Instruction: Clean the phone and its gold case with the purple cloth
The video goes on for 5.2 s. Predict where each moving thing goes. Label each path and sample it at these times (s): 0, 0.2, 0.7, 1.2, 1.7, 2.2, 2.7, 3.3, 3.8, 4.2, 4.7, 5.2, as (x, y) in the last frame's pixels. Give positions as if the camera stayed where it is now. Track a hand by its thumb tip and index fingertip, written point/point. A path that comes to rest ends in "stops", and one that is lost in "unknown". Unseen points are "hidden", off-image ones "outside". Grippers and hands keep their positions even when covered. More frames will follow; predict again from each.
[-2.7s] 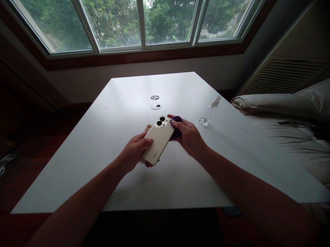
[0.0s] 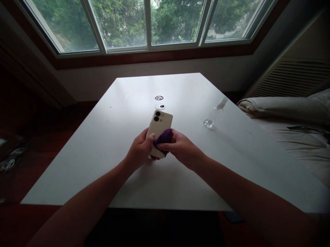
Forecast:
cream-white smartphone: (159, 133) (163, 135) (162, 135) (160, 135) (158, 139) (158, 138) (159, 139) (160, 140) (160, 141) (161, 140) (160, 134) (159, 141)
purple cloth: (164, 141) (167, 140) (162, 145) (174, 132) (178, 127) (168, 134) (178, 127) (180, 126) (177, 128) (175, 130) (170, 139) (168, 143)
left hand: (157, 134)/(159, 131) (159, 135)/(162, 131) (145, 134)/(161, 132) (140, 126)/(161, 130) (137, 123)/(161, 131) (137, 123)/(160, 130) (147, 125)/(161, 133) (162, 141)/(163, 137) (163, 141)/(163, 136) (163, 141)/(162, 134) (159, 134)/(158, 131) (156, 145)/(165, 130)
right hand: (159, 145)/(159, 132) (160, 139)/(163, 130) (156, 143)/(159, 132) (168, 128)/(168, 124) (173, 123)/(172, 121) (162, 137)/(160, 127) (171, 125)/(172, 123) (173, 123)/(175, 118) unknown

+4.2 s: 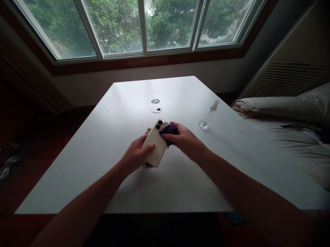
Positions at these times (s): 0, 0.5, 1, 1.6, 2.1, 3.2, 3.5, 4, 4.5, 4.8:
cream-white smartphone: (156, 143) (155, 137) (155, 144) (158, 140) (160, 136) (159, 141) (158, 141) (154, 147) (156, 155) (152, 150)
purple cloth: (170, 133) (165, 142) (164, 146) (168, 142) (170, 138) (170, 139) (169, 140) (163, 147) (171, 135) (161, 144)
left hand: (158, 144)/(158, 137) (154, 137)/(154, 134) (151, 148)/(160, 133) (153, 147)/(160, 137) (152, 145)/(158, 140) (145, 134)/(147, 131) (148, 134)/(150, 140) (152, 136)/(153, 139) (156, 142)/(160, 144) (152, 137)/(154, 140)
right hand: (162, 135)/(165, 125) (158, 139)/(158, 136) (156, 145)/(156, 143) (160, 140)/(160, 139) (163, 135)/(162, 135) (163, 138)/(159, 136) (161, 138)/(159, 138) (154, 144)/(154, 141) (163, 130)/(163, 134) (154, 144)/(154, 138)

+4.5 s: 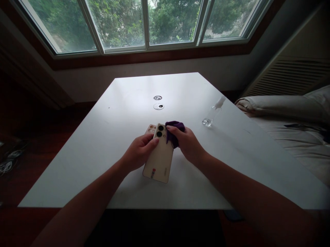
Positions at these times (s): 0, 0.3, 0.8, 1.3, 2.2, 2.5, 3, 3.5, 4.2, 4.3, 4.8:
cream-white smartphone: (160, 152) (156, 147) (156, 149) (152, 140) (159, 138) (158, 138) (149, 132) (154, 139) (154, 143) (153, 142) (149, 136)
purple cloth: (175, 132) (165, 140) (175, 132) (160, 153) (177, 132) (177, 130) (159, 147) (166, 140) (171, 134) (167, 137) (161, 149)
left hand: (160, 138)/(163, 140) (156, 133)/(157, 136) (157, 134)/(159, 137) (147, 127)/(152, 131) (149, 132)/(155, 133) (149, 133)/(155, 133) (140, 125)/(146, 127) (148, 127)/(152, 131) (151, 128)/(156, 133) (149, 127)/(154, 132) (144, 123)/(151, 128)
right hand: (167, 126)/(167, 130) (158, 140)/(158, 134) (167, 127)/(166, 129) (155, 161)/(150, 143) (168, 131)/(173, 119) (168, 130)/(171, 119) (153, 155)/(151, 138) (159, 138)/(159, 131) (164, 132)/(162, 129) (161, 138)/(159, 133) (156, 156)/(152, 149)

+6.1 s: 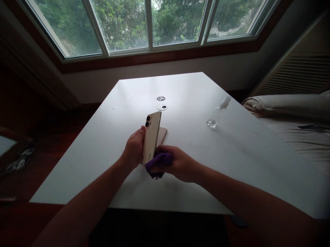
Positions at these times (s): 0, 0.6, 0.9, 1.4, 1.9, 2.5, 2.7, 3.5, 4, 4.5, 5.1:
cream-white smartphone: (151, 139) (152, 140) (148, 137) (153, 142) (156, 146) (163, 139) (166, 134) (172, 135) (172, 137) (165, 135) (159, 130)
purple cloth: (158, 164) (165, 150) (159, 161) (163, 151) (179, 132) (182, 129) (187, 125) (174, 123) (179, 117) (182, 121) (170, 124)
left hand: (146, 125)/(152, 132) (146, 126)/(153, 130) (143, 125)/(149, 132) (147, 126)/(154, 132) (151, 130)/(156, 139) (156, 132)/(162, 139) (157, 134)/(173, 141) (171, 154)/(168, 148) (171, 159)/(164, 141) (167, 154)/(157, 136) (162, 147)/(151, 132)
right hand: (153, 174)/(151, 158) (157, 149)/(155, 148) (152, 168)/(151, 157) (157, 154)/(155, 148) (173, 125)/(168, 129) (175, 124)/(172, 122) (180, 119)/(177, 118) (190, 113)/(178, 114) (194, 109)/(180, 110) (180, 119)/(176, 114) (165, 136)/(159, 129)

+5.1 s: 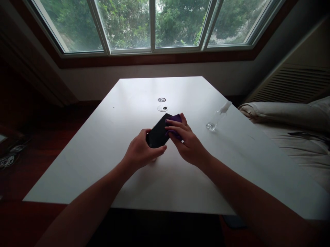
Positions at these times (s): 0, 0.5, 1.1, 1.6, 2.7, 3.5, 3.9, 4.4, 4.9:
purple cloth: (175, 126) (175, 128) (176, 126) (171, 133) (181, 125) (169, 138) (171, 134) (165, 141) (164, 141)
left hand: (166, 147)/(154, 132) (166, 147)/(154, 131) (166, 144)/(153, 130) (166, 141)/(153, 128) (168, 140)/(162, 138) (166, 136)/(160, 140) (156, 128)/(158, 140) (151, 125)/(153, 137) (145, 124)/(152, 138)
right hand: (170, 136)/(164, 129) (170, 137)/(163, 124) (175, 136)/(165, 121) (173, 141)/(160, 129) (181, 130)/(174, 114) (171, 150)/(166, 129) (174, 144)/(169, 124) (170, 150)/(160, 136) (167, 148)/(155, 139)

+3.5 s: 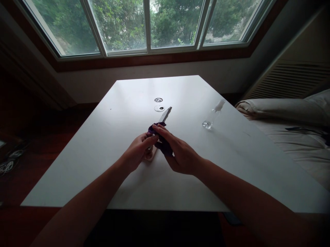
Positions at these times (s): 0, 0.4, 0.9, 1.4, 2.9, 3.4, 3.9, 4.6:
cream-white smartphone: (160, 126) (158, 126) (153, 126) (151, 132) (152, 134) (154, 138) (153, 137) (137, 124)
purple cloth: (161, 138) (163, 134) (158, 141) (157, 141) (151, 142) (162, 129) (158, 133) (183, 129)
left hand: (159, 136)/(155, 140) (149, 128)/(152, 140) (145, 126)/(148, 137) (140, 125)/(146, 138) (137, 126)/(145, 136) (140, 125)/(146, 138) (139, 125)/(146, 138) (131, 121)/(132, 129)
right hand: (165, 150)/(157, 129) (168, 143)/(161, 124) (164, 149)/(152, 136) (161, 147)/(148, 139) (164, 156)/(141, 146) (172, 141)/(153, 131) (166, 148)/(148, 133) (186, 121)/(183, 116)

